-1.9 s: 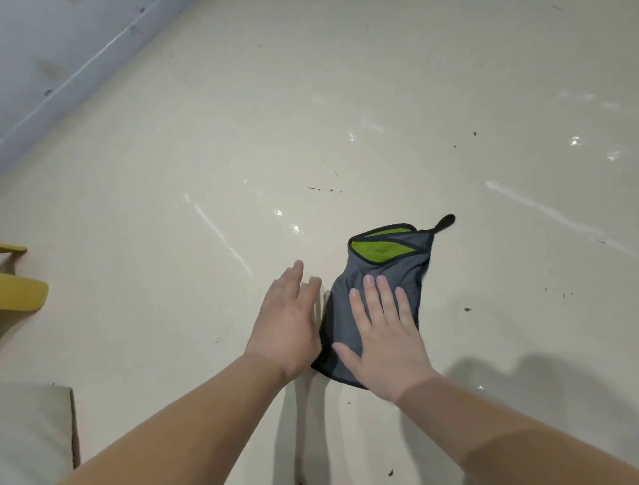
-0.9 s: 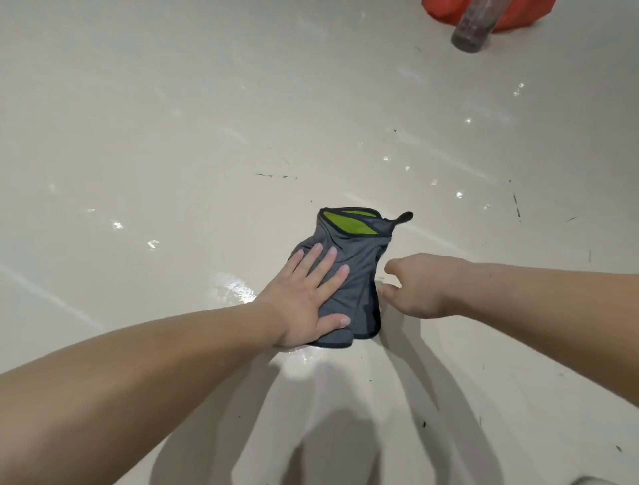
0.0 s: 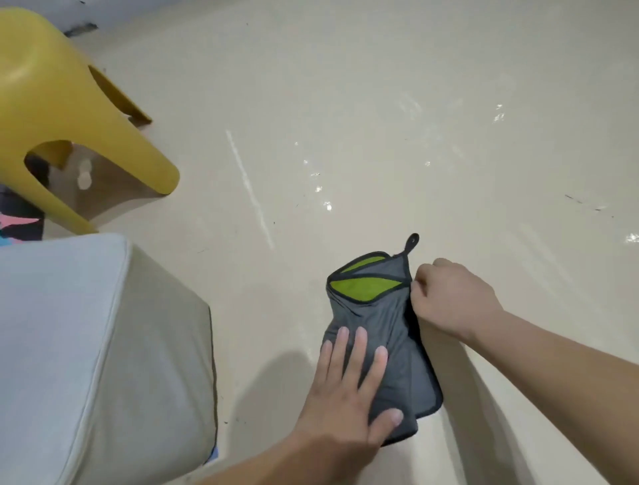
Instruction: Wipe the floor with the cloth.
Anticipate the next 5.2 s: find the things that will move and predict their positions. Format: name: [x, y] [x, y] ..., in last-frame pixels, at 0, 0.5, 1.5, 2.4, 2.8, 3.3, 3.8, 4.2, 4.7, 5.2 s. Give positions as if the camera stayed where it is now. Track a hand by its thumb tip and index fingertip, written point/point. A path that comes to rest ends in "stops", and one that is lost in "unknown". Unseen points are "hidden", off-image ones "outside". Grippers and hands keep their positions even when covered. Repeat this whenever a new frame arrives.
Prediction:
gray and green cloth: [376, 345] [344, 307] [429, 319] outside outside outside outside outside outside outside
left hand: [391, 408]/[376, 352] [369, 324]/[361, 279] [475, 370]/[461, 315] outside outside outside outside outside outside outside
right hand: [419, 281]/[424, 293] [386, 277]/[400, 290] [494, 315]/[502, 316] outside outside outside outside outside outside outside

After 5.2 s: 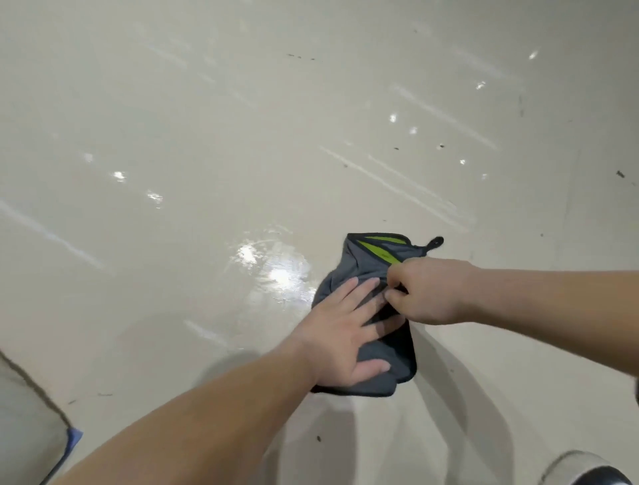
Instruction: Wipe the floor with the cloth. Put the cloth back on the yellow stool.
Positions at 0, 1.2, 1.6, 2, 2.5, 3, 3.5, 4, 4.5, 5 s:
gray and green cloth: [369, 313] [167, 345] [162, 341] [142, 339] [186, 360] [191, 342] [122, 241] hidden hidden hidden
left hand: [384, 359]/[397, 314] [146, 282]/[141, 277] [98, 280]/[69, 248] [188, 404]/[182, 396] [140, 388]/[145, 381] [152, 362]/[120, 351] [75, 245]/[74, 228] unknown
right hand: [387, 288]/[394, 293] [237, 325]/[256, 326] [227, 309]/[238, 312] [250, 365]/[226, 336] [202, 337]/[205, 329] [185, 316]/[178, 286] [152, 227]/[156, 205] unknown

